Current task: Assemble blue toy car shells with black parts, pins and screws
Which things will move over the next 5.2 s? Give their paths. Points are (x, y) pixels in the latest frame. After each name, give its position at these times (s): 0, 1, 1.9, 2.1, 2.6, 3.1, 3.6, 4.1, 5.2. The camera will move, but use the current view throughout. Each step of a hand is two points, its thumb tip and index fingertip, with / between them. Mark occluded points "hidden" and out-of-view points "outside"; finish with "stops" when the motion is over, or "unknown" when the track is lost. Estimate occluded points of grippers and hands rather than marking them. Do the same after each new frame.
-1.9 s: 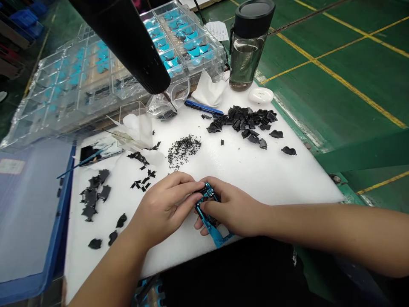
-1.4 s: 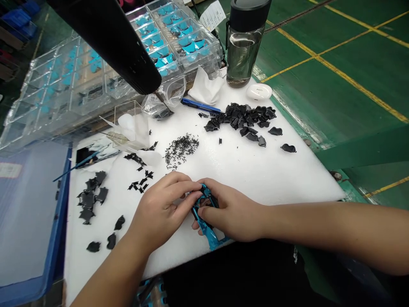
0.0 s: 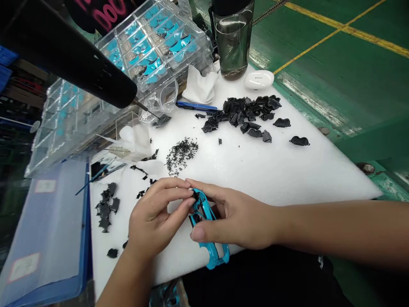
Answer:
left hand: (188, 200)/(193, 194) (188, 201)/(194, 196) (191, 200)/(197, 193) (190, 201)/(195, 194) (191, 199)/(196, 189) (181, 196)/(195, 190) (179, 198)/(195, 192) (179, 198)/(194, 195) (187, 202)/(194, 198)
right hand: (190, 240)/(178, 181) (188, 245)/(175, 199) (192, 242)/(186, 179) (192, 243)/(186, 178) (189, 232)/(188, 178) (193, 201)/(183, 196) (193, 199)/(184, 204) (194, 198)/(186, 207) (187, 228)/(176, 189)

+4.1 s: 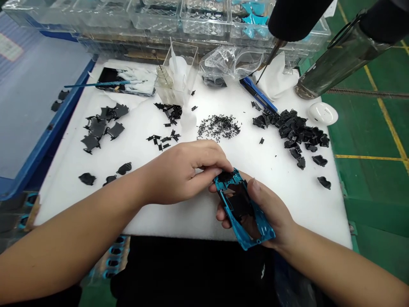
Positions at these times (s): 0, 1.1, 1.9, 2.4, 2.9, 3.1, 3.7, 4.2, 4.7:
left hand: (217, 168)/(238, 175) (224, 176)/(235, 177) (223, 176)/(236, 174) (225, 178)/(242, 174) (217, 184)/(242, 177) (217, 183)/(244, 181) (216, 183)/(245, 182) (216, 184)/(245, 180) (166, 104)/(158, 85)
right hand: (247, 178)/(220, 181) (236, 203)/(220, 159) (244, 203)/(222, 164) (241, 197)/(219, 173) (236, 188)/(217, 169) (230, 190)/(213, 171) (230, 191)/(212, 174) (230, 188)/(214, 172) (235, 178)/(222, 180)

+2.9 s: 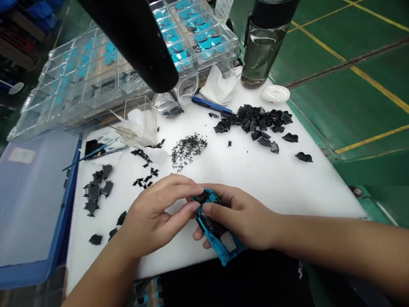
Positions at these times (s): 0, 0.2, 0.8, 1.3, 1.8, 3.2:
white glue squeeze bottle: (158, 156) (158, 156) (158, 156) (158, 156) (158, 156) (112, 185)
left hand: (191, 204)/(204, 192) (192, 203)/(209, 194) (192, 204)/(210, 194) (191, 204)/(210, 193) (124, 158)/(112, 147) (118, 198)/(105, 177)
right hand: (199, 205)/(186, 191) (200, 207)/(185, 194) (199, 209)/(184, 198) (200, 205)/(185, 195) (199, 195)/(194, 199) (200, 198)/(200, 206)

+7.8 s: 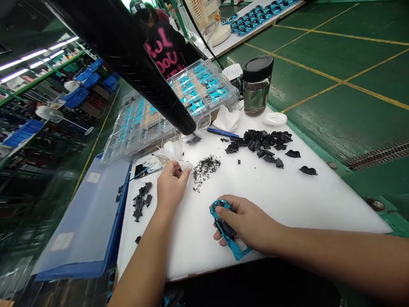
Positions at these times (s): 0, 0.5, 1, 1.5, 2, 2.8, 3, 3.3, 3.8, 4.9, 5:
left hand: (189, 168)/(182, 165) (158, 160)/(147, 156) (172, 197)/(169, 190) (209, 210)/(218, 203) (211, 213)/(223, 206) (212, 214)/(222, 207) (212, 214)/(222, 204) (214, 212)/(224, 202) (213, 213)/(223, 206) stops
right hand: (215, 205)/(218, 217) (213, 205)/(218, 216) (213, 208)/(217, 216) (214, 204)/(212, 214) (218, 215)/(214, 218) (219, 217)/(214, 219) (221, 220)/(214, 220) (222, 221)/(214, 218) (222, 222)/(213, 219) (220, 226)/(216, 219) (220, 226)/(216, 220)

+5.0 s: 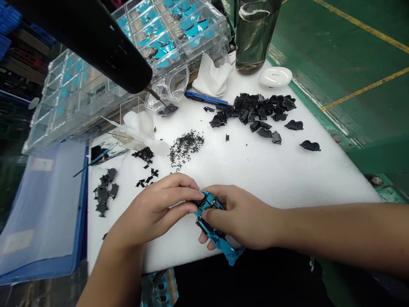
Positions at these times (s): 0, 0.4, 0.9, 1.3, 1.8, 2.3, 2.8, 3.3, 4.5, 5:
blue toy car shell: (217, 227) (217, 226) (217, 228) (212, 222) (211, 217) (210, 217) (211, 219) (212, 218) (211, 222) (212, 224)
left hand: (192, 205)/(205, 198) (190, 201)/(206, 195) (191, 201)/(202, 198) (185, 205)/(193, 197) (181, 204)/(191, 201) (177, 201)/(190, 202) (177, 201)/(192, 203) (172, 194)/(169, 199) (189, 200)/(201, 196) (186, 200)/(198, 196)
right hand: (202, 223)/(198, 214) (201, 215)/(193, 209) (201, 214)/(194, 210) (200, 209)/(192, 205) (201, 208)/(194, 201) (204, 218)/(200, 206) (203, 220)/(199, 206) (201, 215)/(197, 203) (199, 215)/(190, 204) (200, 216)/(190, 204)

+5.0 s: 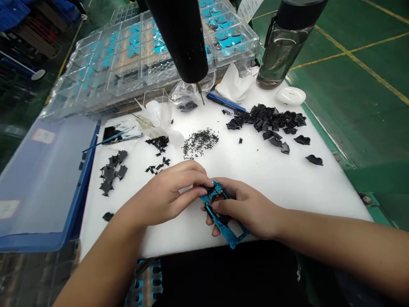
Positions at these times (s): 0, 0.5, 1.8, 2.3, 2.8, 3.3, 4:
left hand: (201, 189)/(213, 187) (202, 189)/(212, 188) (205, 186)/(212, 188) (203, 185)/(211, 188) (204, 185)/(210, 187) (198, 180)/(207, 180) (198, 183)/(210, 180)
right hand: (212, 205)/(203, 194) (210, 207)/(202, 193) (216, 203)/(206, 197) (218, 200)/(205, 197) (218, 199)/(204, 196) (217, 196)/(196, 184) (223, 190)/(200, 185)

